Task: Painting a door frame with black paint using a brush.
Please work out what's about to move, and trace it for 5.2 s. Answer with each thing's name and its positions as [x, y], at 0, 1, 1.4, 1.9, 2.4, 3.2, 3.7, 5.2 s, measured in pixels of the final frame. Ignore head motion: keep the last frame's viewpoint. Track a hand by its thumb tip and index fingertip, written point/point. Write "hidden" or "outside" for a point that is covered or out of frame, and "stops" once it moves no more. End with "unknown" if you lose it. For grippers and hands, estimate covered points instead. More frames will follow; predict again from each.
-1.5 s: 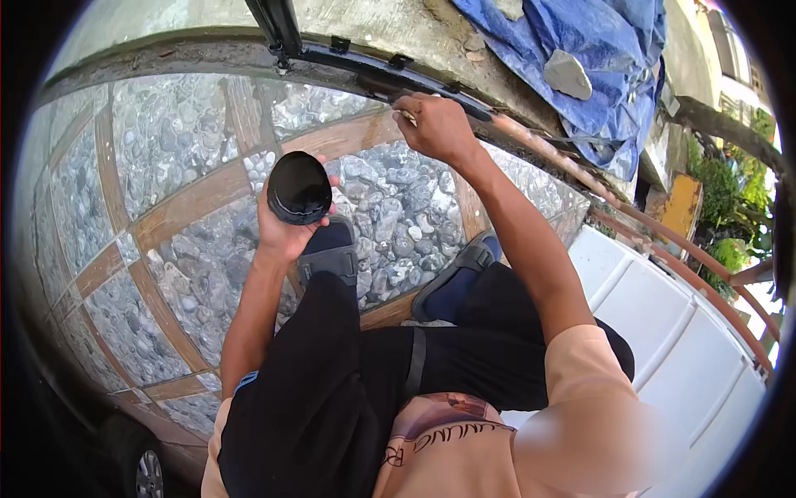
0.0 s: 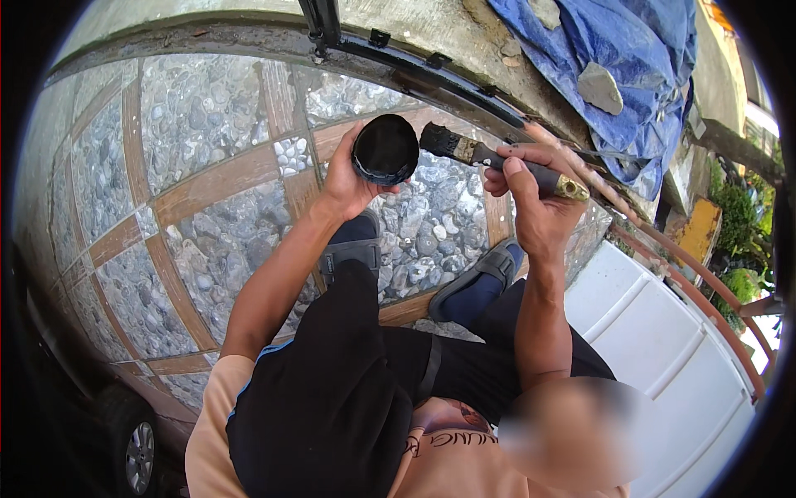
black paint cup: [386, 149] [413, 128] [426, 120] [416, 116] [416, 120] [369, 138] stops
paintbrush with dark handle: [498, 159] [469, 136] [476, 144] [463, 150] [459, 155] [495, 120] stops
left hand: [357, 125]/[402, 130] [384, 101]/[428, 114] [397, 92]/[443, 105] [391, 90]/[435, 102] [391, 91]/[433, 106] [345, 116]/[388, 116] stops
right hand: [514, 154]/[506, 148] [504, 143]/[495, 134] [523, 155]/[494, 143] [491, 179]/[478, 154] [469, 185]/[462, 176] [494, 136]/[486, 138] [497, 133]/[489, 132] [495, 123]/[488, 121]

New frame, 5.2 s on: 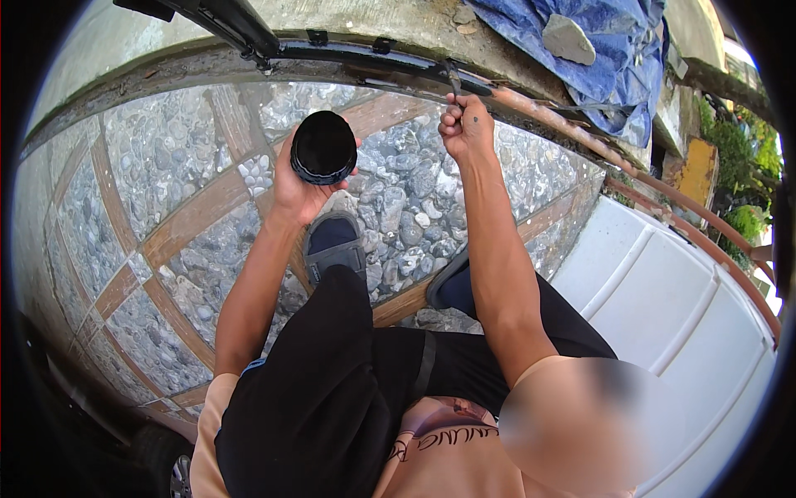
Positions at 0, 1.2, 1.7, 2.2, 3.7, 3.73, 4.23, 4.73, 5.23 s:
black paint cup: [323, 147] [321, 147] [317, 151] [316, 153] [315, 169] [312, 170] [311, 169] [314, 167] [309, 171]
paintbrush with dark handle: [455, 87] [466, 100] [478, 91] [458, 89] [468, 44] [469, 39] [479, 85] [487, 90] [509, 50]
left hand: [296, 128]/[343, 119] [291, 127]/[340, 122] [287, 132]/[334, 125] [287, 134]/[335, 126] [282, 151]/[330, 138] [279, 152]/[328, 139] [280, 151]/[328, 138] [285, 148]/[334, 138] [276, 153]/[324, 140]
right hand: [458, 96]/[450, 95] [474, 121]/[470, 116] [478, 102]/[483, 95] [464, 104]/[468, 108] [480, 24]/[482, 22] [487, 29]/[488, 25] [481, 96]/[487, 89] [490, 102]/[495, 95] [528, 49]/[520, 39]

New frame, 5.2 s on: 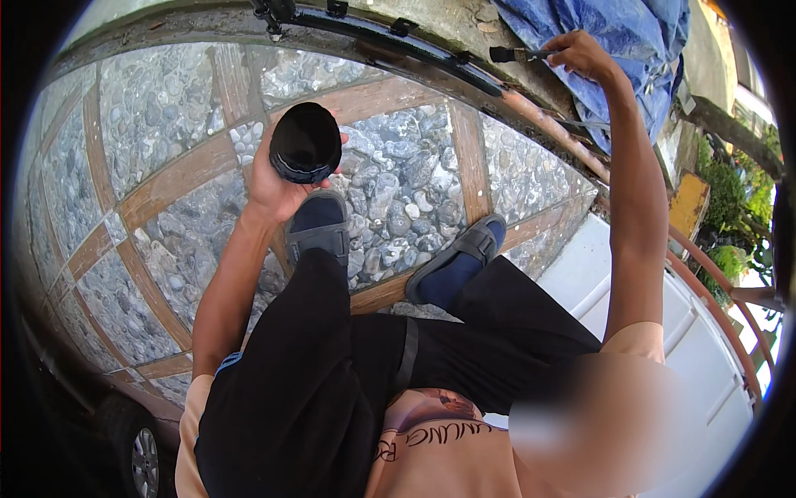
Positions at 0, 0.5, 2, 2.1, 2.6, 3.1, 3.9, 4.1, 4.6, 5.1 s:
black paint cup: [306, 143] [295, 160] [303, 158] [301, 151] [289, 152] [290, 153] [283, 152] stops
paintbrush with dark handle: [529, 55] [510, 39] [515, 88] [506, 96] [481, 88] [476, 88] [491, 95] [494, 90] [468, 81] [498, 90]
left hand: [275, 119]/[327, 113] [262, 139]/[317, 123] [275, 139]/[327, 125] [276, 131]/[327, 120] [263, 130]/[316, 119] [263, 131]/[317, 121] [266, 133]/[313, 118] [258, 129]/[312, 119] stops
right hand: [548, 57]/[541, 46] [537, 37]/[527, 31] [535, 100]/[535, 95] [518, 108]/[520, 102] [485, 103]/[489, 99] [482, 103]/[487, 98] [494, 114]/[498, 107] [494, 110]/[500, 103] [474, 93]/[472, 95] [505, 101]/[505, 102]

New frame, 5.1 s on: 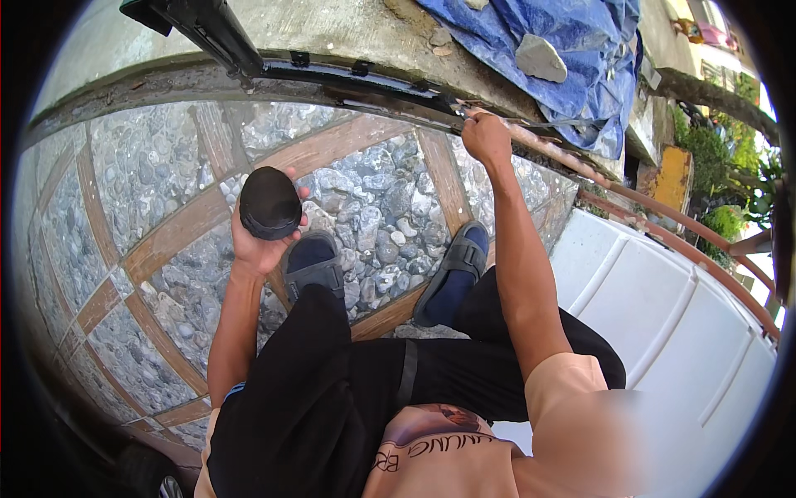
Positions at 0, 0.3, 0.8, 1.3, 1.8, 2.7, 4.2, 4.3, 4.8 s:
black paint cup: [270, 203] [274, 201] [268, 206] [261, 212] [222, 255] [238, 436] [231, 347] [251, 325] [320, 240]
paintbrush with dark handle: [461, 111] [463, 103] [464, 98] [479, 110] [485, 108] [494, 54] [488, 104] [474, 96] [444, 108]
left hand: [244, 186]/[290, 170] [245, 183]/[292, 167] [243, 187]/[287, 170] [233, 194]/[280, 176] [195, 249]/[235, 210] [231, 443]/[212, 401] [194, 333]/[249, 275] [215, 303]/[277, 249] [286, 224]/[346, 184]
right hand: [469, 120]/[470, 120] [469, 109]/[469, 105] [471, 104]/[463, 97] [494, 122]/[492, 118] [515, 116]/[499, 111] [496, 43]/[488, 45] [494, 103]/[486, 99] [479, 93]/[471, 90] [442, 116]/[438, 105]

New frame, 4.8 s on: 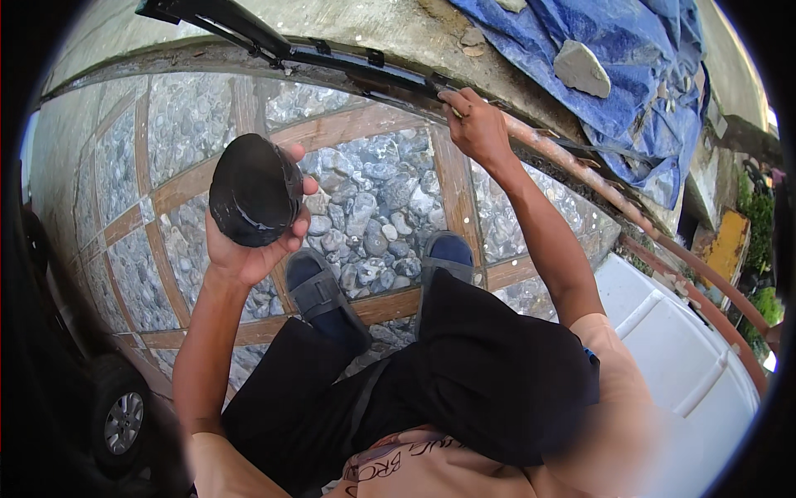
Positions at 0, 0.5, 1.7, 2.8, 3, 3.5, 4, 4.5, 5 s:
black paint cup: [256, 190] [296, 198] [310, 204] [312, 211] stops
paintbrush with dark handle: [450, 102] [450, 102] [472, 52] [475, 94] [462, 104] [453, 105] [458, 105] [449, 115] [453, 101]
left hand: [225, 167]/[297, 149] [262, 175]/[327, 161] [275, 185]/[347, 170] [280, 189]/[344, 176] [282, 189]/[347, 177] [284, 190]/[348, 177] stops
right hand: [448, 111]/[444, 99] [446, 116]/[446, 103] [481, 36]/[477, 43] [472, 93]/[474, 89] [457, 106]/[458, 99] [453, 106]/[453, 96] [451, 103]/[452, 94] [440, 113]/[440, 103] [451, 106]/[446, 98]

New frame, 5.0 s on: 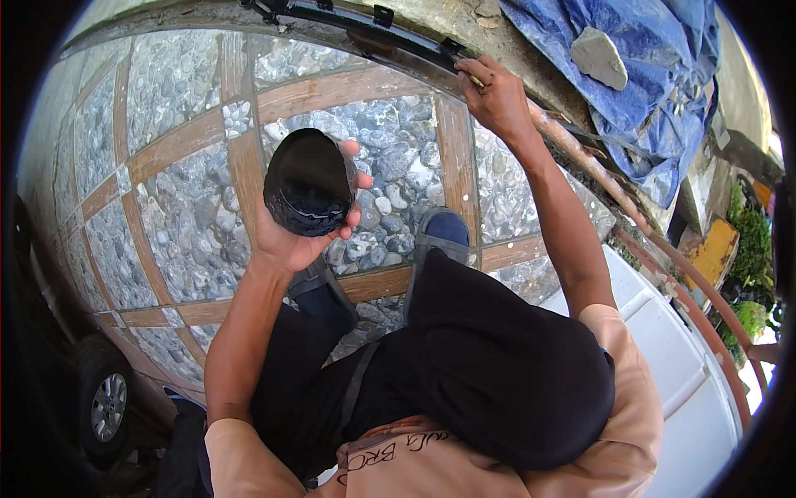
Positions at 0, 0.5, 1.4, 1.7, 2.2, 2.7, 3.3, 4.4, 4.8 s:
black paint cup: [310, 182] [338, 156] [359, 154] [359, 157] [360, 157] [362, 160] [369, 160] [408, 139] [421, 133]
paintbrush with dark handle: [468, 70] [519, 61] [513, 69] [529, 62] [490, 63] [506, 88] [519, 122] [532, 155] [522, 161]
left hand: [277, 157]/[350, 144] [302, 131]/[376, 124] [320, 128]/[393, 123] [321, 129]/[394, 124] [327, 133]/[395, 125] [330, 138]/[396, 127] [338, 136]/[405, 128] [375, 110]/[432, 116] [385, 102]/[440, 108]
right hand: [465, 75]/[461, 66] [518, 57]/[514, 57] [511, 70]/[509, 64] [524, 66]/[522, 63] [491, 67]/[485, 57] [507, 91]/[504, 82] [522, 131]/[518, 120] [558, 171]/[558, 156] [531, 170]/[533, 158]

